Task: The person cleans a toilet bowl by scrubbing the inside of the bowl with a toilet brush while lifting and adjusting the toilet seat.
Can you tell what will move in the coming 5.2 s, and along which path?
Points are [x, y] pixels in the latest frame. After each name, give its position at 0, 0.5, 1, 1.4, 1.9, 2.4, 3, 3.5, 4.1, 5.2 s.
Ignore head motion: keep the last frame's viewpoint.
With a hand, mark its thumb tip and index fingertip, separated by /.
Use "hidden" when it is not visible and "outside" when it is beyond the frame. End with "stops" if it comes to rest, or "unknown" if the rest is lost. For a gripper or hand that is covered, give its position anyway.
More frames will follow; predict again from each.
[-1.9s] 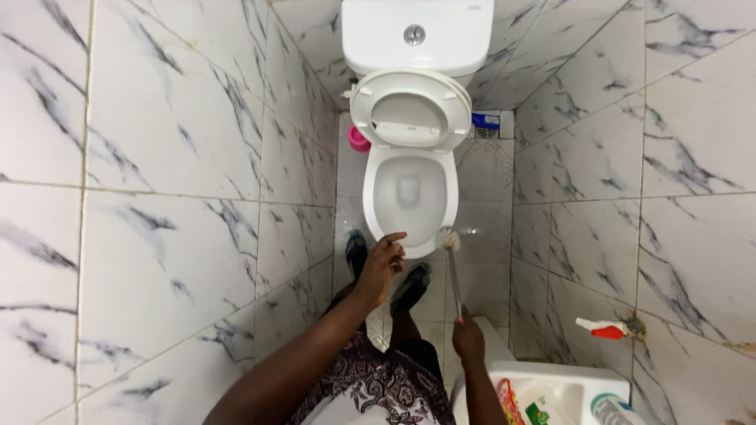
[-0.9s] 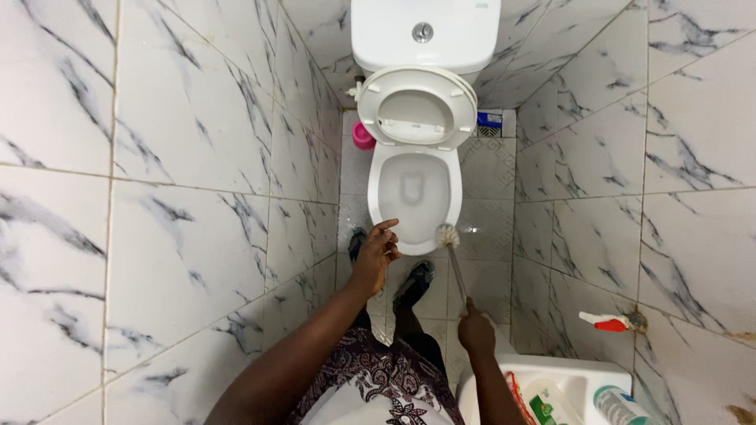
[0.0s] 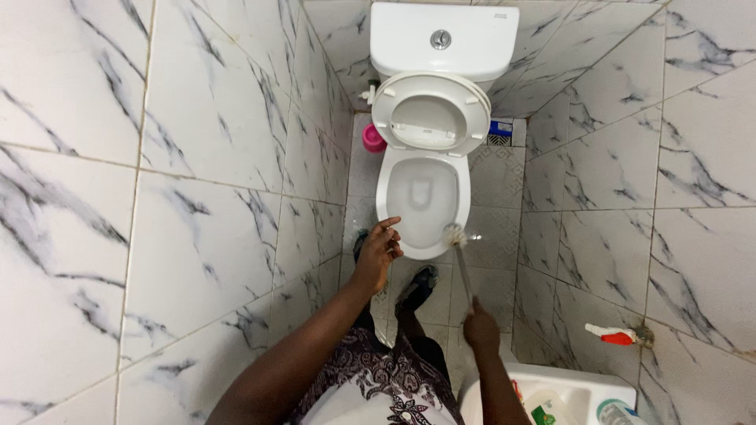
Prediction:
toilet brush with grey handle and white bristles: [465, 276] [428, 276] [422, 267] [406, 252] [403, 239] [399, 216] [403, 191] [408, 174] [428, 180] [467, 192]
left hand: [390, 229]/[399, 221] [378, 226]/[386, 218] [354, 209]/[362, 203] [347, 208]/[356, 201] [345, 207]/[354, 200] [343, 206]/[352, 197] [332, 202]/[342, 195] [334, 202]/[343, 195] [342, 204]/[351, 198] [349, 205]/[356, 198]
right hand: [470, 316]/[475, 297] [444, 318]/[447, 298] [434, 309]/[438, 290] [421, 291]/[423, 277] [417, 273]/[418, 252] [411, 258]/[413, 236] [413, 226]/[417, 208] [426, 206]/[425, 188] [439, 217]/[444, 202] [463, 221]/[465, 214]

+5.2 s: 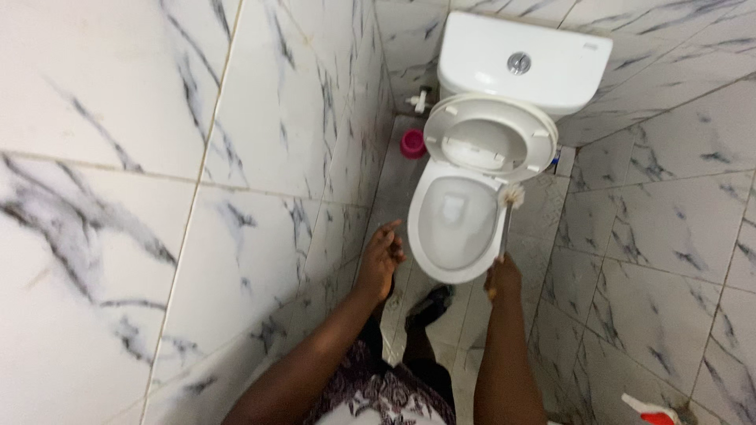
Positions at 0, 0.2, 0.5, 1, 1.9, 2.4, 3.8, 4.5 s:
toilet brush with grey handle and white bristles: [504, 233] [497, 231] [492, 236] [459, 219] [476, 225] [442, 249] [448, 250] [439, 245]
left hand: [391, 235]/[398, 226] [391, 236]/[398, 228] [391, 239]/[399, 231] [389, 238]/[398, 229] [390, 234]/[398, 227] [391, 239]/[398, 231] [391, 253]/[400, 244] [392, 253]/[402, 245]
right hand: [497, 263]/[498, 255] [492, 258]/[492, 254] [480, 265]/[487, 259] [465, 240]/[460, 235] [472, 237]/[467, 235] [450, 271]/[451, 259] [449, 281]/[457, 283] [450, 274]/[453, 258]

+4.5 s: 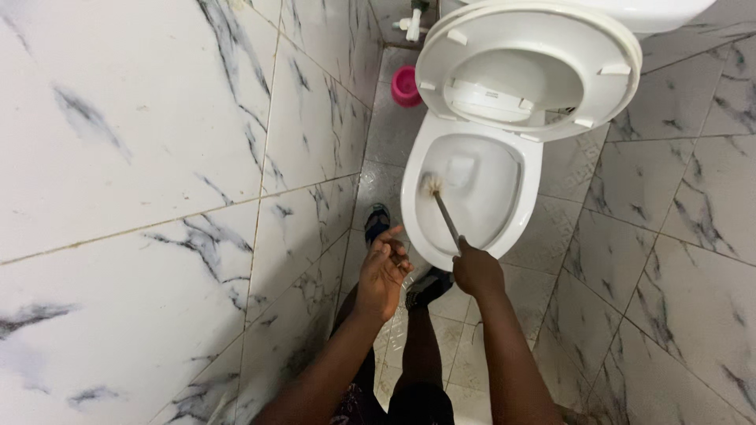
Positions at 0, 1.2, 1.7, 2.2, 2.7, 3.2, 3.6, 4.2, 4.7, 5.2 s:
toilet brush with grey handle and white bristles: [448, 220] [445, 226] [462, 253] [447, 213] [476, 192] [494, 198] [495, 195] [455, 193] [448, 233] [456, 255]
left hand: [384, 244]/[398, 231] [415, 259]/[425, 245] [407, 253]/[419, 237] [403, 254]/[414, 237] [380, 246]/[391, 231] [364, 233]/[378, 217] [360, 229]/[377, 215] [370, 235]/[385, 221] [373, 234]/[387, 220] [377, 234]/[392, 218]
right hand: [462, 257]/[465, 235] [456, 267]/[457, 239] [474, 286]/[470, 270] [447, 256]/[454, 236] [480, 221]/[477, 213] [502, 228]/[495, 222] [504, 228]/[496, 222] [451, 231]/[461, 219] [457, 271]/[464, 243] [470, 301]/[467, 272]

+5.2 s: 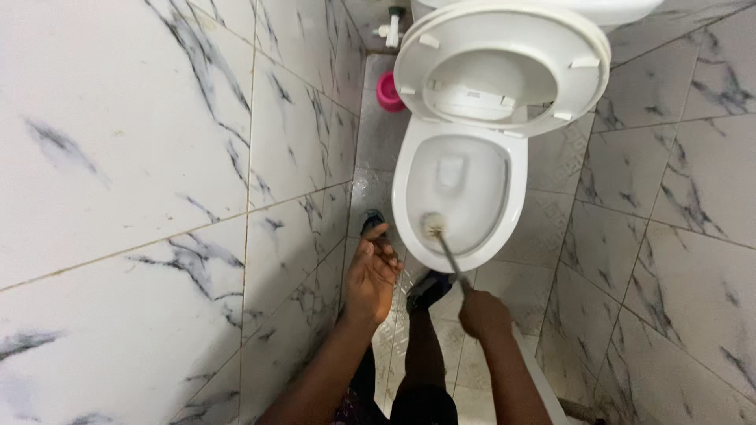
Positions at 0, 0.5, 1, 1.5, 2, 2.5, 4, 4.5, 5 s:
toilet brush with grey handle and white bristles: [451, 259] [455, 234] [455, 245] [469, 256] [446, 246] [460, 253] [438, 223] [442, 205] [451, 195]
left hand: [368, 244]/[383, 228] [381, 249]/[398, 233] [379, 248]/[401, 238] [370, 243]/[394, 233] [370, 248]/[393, 234] [358, 242]/[380, 228] [368, 239]/[386, 224] [369, 239]/[390, 227] [381, 254]/[399, 239]
right hand: [469, 304]/[463, 275] [458, 275]/[466, 251] [465, 291]/[468, 263] [490, 303]/[490, 287] [483, 284]/[470, 265] [481, 275]/[477, 267] [467, 259]/[453, 234] [455, 242]/[461, 217] [448, 242]/[457, 225]

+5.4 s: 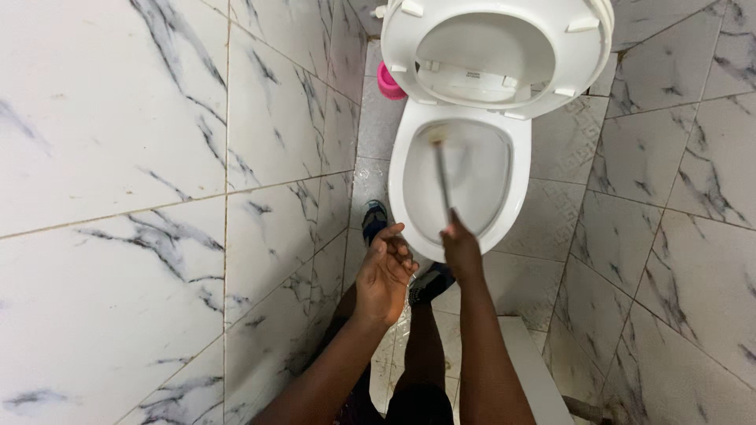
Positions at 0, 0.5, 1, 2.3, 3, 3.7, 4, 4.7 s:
toilet brush with grey handle and white bristles: [444, 183] [447, 181] [447, 203] [449, 202] [447, 231] [485, 182] [491, 179] [501, 180]
left hand: [381, 243]/[401, 229] [384, 249]/[405, 235] [396, 247]/[415, 237] [387, 235]/[405, 222] [390, 226]/[409, 211] [362, 200]/[383, 187] [364, 197]/[385, 185] [363, 188]/[383, 175]
right hand: [449, 233]/[462, 214] [450, 240]/[460, 218] [469, 253]/[469, 221] [484, 249]/[481, 224] [478, 279]/[479, 258] [474, 212]/[466, 204] [481, 202]/[475, 201] [499, 208]/[493, 205]

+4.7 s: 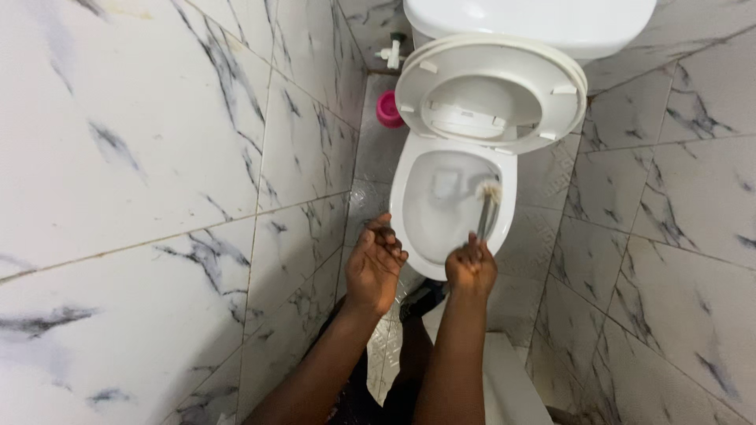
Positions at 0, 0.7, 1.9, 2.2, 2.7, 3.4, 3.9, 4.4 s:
toilet brush with grey handle and white bristles: [484, 220] [487, 219] [469, 230] [475, 231] [469, 223] [442, 254] [445, 243] [435, 251]
left hand: [371, 233]/[387, 222] [374, 237]/[391, 222] [377, 243]/[386, 221] [372, 244]/[385, 225] [372, 246]/[386, 230] [367, 247]/[382, 234] [356, 245]/[373, 232] [353, 242]/[371, 229]
right hand: [483, 244]/[478, 242] [492, 247]/[479, 236] [449, 269]/[448, 267] [462, 272]/[458, 269] [455, 263]/[455, 257] [463, 302]/[465, 279] [451, 282]/[460, 263] [453, 298]/[456, 283]

